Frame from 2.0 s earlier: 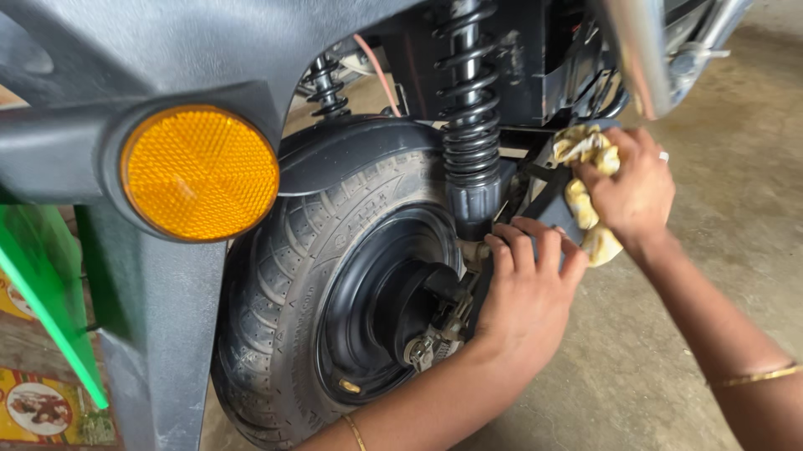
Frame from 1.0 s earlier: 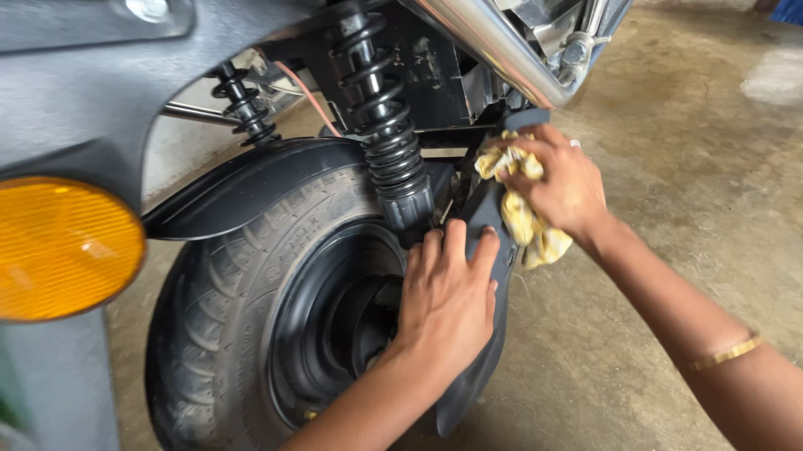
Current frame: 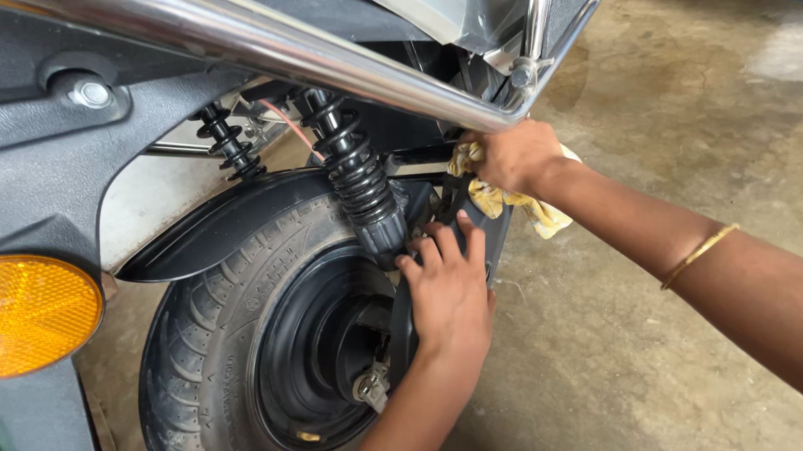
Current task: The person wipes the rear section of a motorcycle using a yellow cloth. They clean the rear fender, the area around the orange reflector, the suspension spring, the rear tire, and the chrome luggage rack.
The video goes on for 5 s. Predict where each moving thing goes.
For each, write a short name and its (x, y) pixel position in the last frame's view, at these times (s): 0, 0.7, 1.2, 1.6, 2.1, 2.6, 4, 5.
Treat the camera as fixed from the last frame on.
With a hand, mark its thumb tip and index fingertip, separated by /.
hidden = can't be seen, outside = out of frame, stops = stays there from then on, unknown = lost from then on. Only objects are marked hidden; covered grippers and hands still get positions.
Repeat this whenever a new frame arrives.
yellow cloth: (512, 194) (509, 193) (527, 196) (510, 202) (537, 275) (521, 287) (528, 271) (526, 235)
left hand: (485, 296)/(459, 213) (457, 363)/(371, 291) (459, 359)/(387, 285) (459, 355)/(380, 280) (460, 354)/(385, 276) (466, 347)/(439, 260) (478, 327)/(447, 241) (477, 322)/(448, 244)
right hand: (473, 168)/(464, 143) (496, 169)/(500, 152) (503, 176)/(480, 149) (497, 188)/(473, 153) (538, 285)/(495, 248) (527, 311)/(495, 275) (526, 279)/(507, 234) (520, 215)/(513, 179)

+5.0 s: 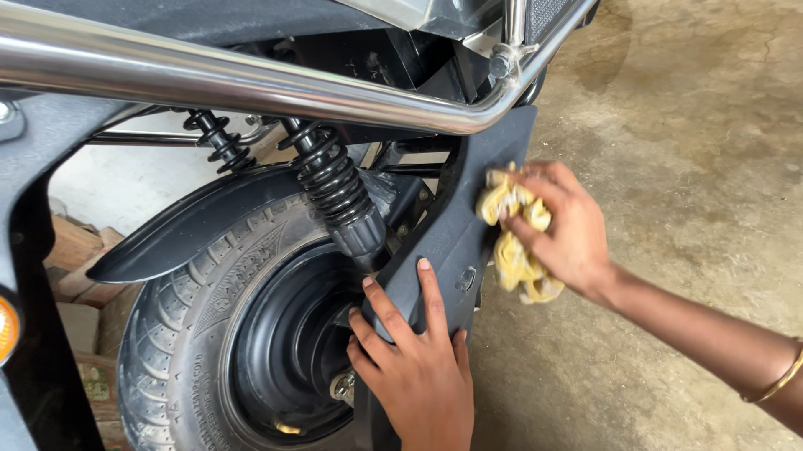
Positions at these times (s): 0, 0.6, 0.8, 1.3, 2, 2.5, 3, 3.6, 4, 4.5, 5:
yellow cloth: (516, 238) (502, 233) (511, 210) (509, 209) (510, 256) (539, 191) (550, 209) (517, 285) (509, 245) (524, 216) (517, 234)
left hand: (460, 335)/(421, 254) (461, 337)/(427, 252) (460, 333)/(428, 249) (470, 306)/(433, 223) (464, 292)/(437, 229) (465, 294)/(437, 221) (465, 307)/(438, 228) (466, 300)/(441, 223) (472, 296)/(441, 216) (471, 293)/(444, 220) (460, 346)/(409, 249)
right hand: (509, 217)/(500, 177) (485, 209)/(453, 172) (493, 184)/(465, 148) (483, 180)/(462, 144) (487, 233)/(450, 192) (497, 152)/(498, 89) (514, 152)/(523, 123) (491, 242)/(488, 177) (487, 221)/(455, 174) (483, 206)/(449, 173) (502, 273)/(440, 194)

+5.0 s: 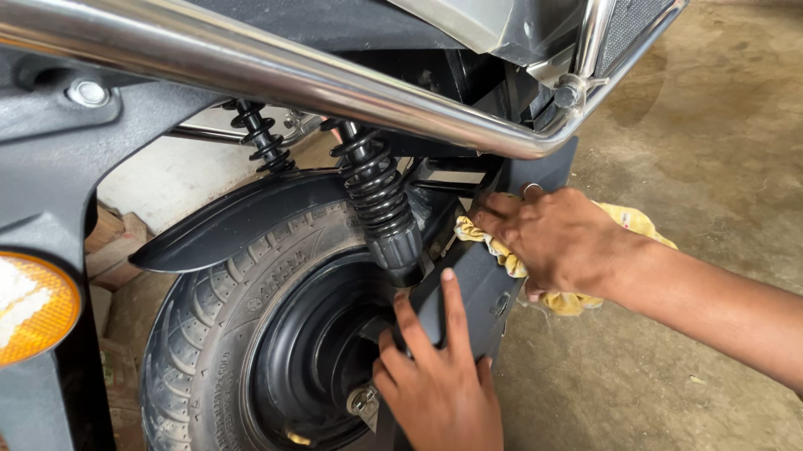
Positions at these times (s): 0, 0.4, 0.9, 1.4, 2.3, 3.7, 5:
yellow cloth: (552, 261) (535, 270) (520, 269) (521, 270) (524, 325) (553, 285) (522, 309)
left hand: (485, 368)/(444, 266) (485, 352)/(447, 256) (455, 335)/(446, 266) (484, 356)/(445, 263) (477, 353)/(437, 263) (484, 363)/(442, 271) (592, 427)/(484, 356)
right hand: (534, 299)/(475, 213) (516, 310)/(473, 213) (511, 311)/(469, 217) (514, 312)/(471, 219) (501, 279)/(475, 238) (560, 214)/(561, 210) (533, 236)/(515, 213)

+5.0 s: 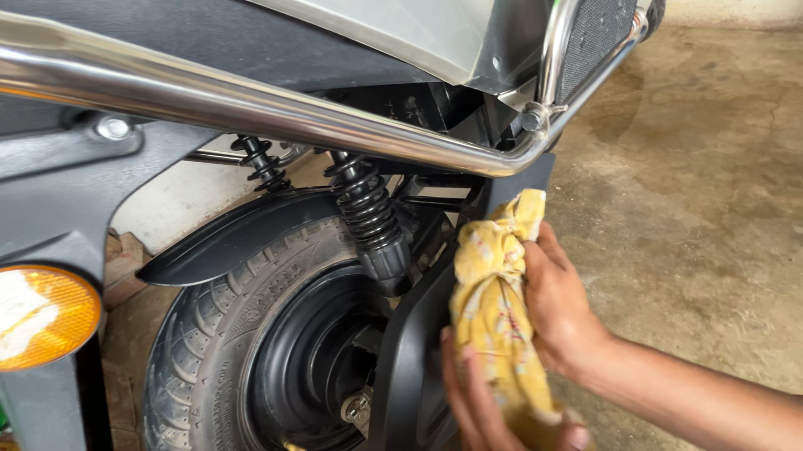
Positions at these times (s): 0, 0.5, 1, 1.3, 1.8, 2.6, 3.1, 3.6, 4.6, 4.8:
yellow cloth: (498, 307) (439, 295) (434, 307) (441, 304) (500, 209) (426, 305) (426, 302) (458, 228) (457, 275) (437, 317)
left hand: (561, 415)/(462, 350) (449, 334)/(413, 281) (424, 325)/(401, 289) (461, 353)/(424, 271) (445, 316)/(413, 271) (450, 343)/(418, 287) (441, 338)/(381, 267) (446, 342)/(392, 272) (448, 348)/(397, 275) (443, 351)/(398, 277)
right hand: (509, 239)/(494, 218) (454, 251)/(438, 213) (436, 393)/(401, 242) (451, 344)/(422, 242) (514, 212)/(517, 160) (441, 324)/(437, 234) (430, 353)/(417, 238) (459, 257)/(464, 186) (458, 305)/(463, 218) (443, 360)/(427, 258)

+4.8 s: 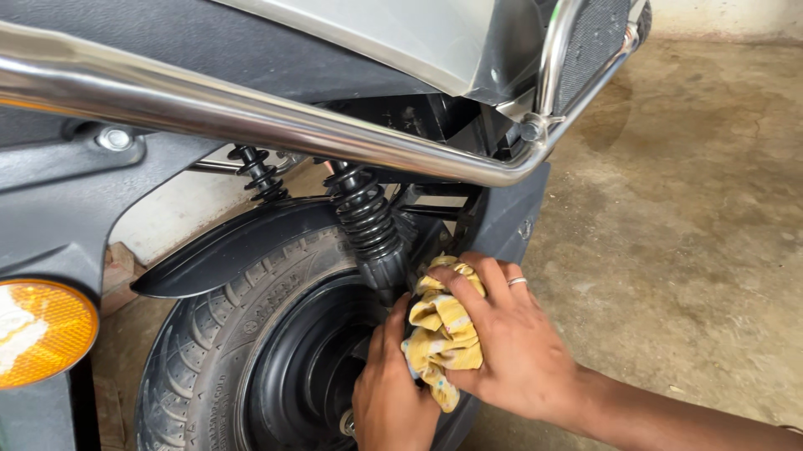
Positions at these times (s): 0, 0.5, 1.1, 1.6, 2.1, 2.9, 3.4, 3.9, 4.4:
yellow cloth: (443, 328) (469, 298) (492, 258) (452, 316) (505, 232) (519, 266) (479, 344) (524, 235) (532, 242)
right hand: (449, 372)/(432, 267) (481, 344)/(434, 251) (504, 306)/(471, 216) (476, 360)/(412, 277) (522, 265)/(484, 193) (512, 313)/(514, 221) (486, 400)/(451, 309) (535, 266)/(483, 206) (538, 283)/(516, 192)

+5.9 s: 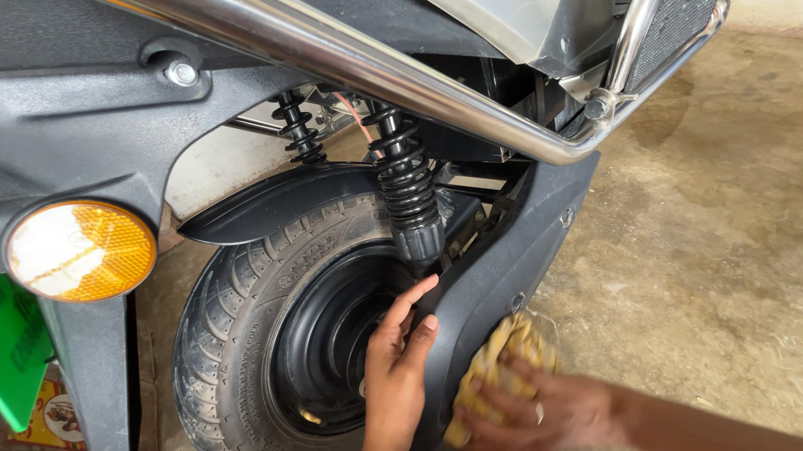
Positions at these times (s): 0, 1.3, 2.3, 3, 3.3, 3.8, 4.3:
yellow cloth: (499, 370) (528, 260) (545, 278) (574, 232) (551, 258) (592, 232) (570, 325)
left hand: (436, 317)/(433, 278) (503, 300)/(465, 246) (501, 288)/(489, 233) (519, 298)/(491, 232) (523, 306)/(494, 235) (526, 303)/(496, 237) (526, 309)/(501, 240)
right hand: outside/(474, 447) (546, 302)/(505, 232) (541, 314)/(531, 222) (562, 241)/(574, 184) (550, 294)/(544, 208) (583, 244)/(584, 198) (572, 296)/(546, 301)

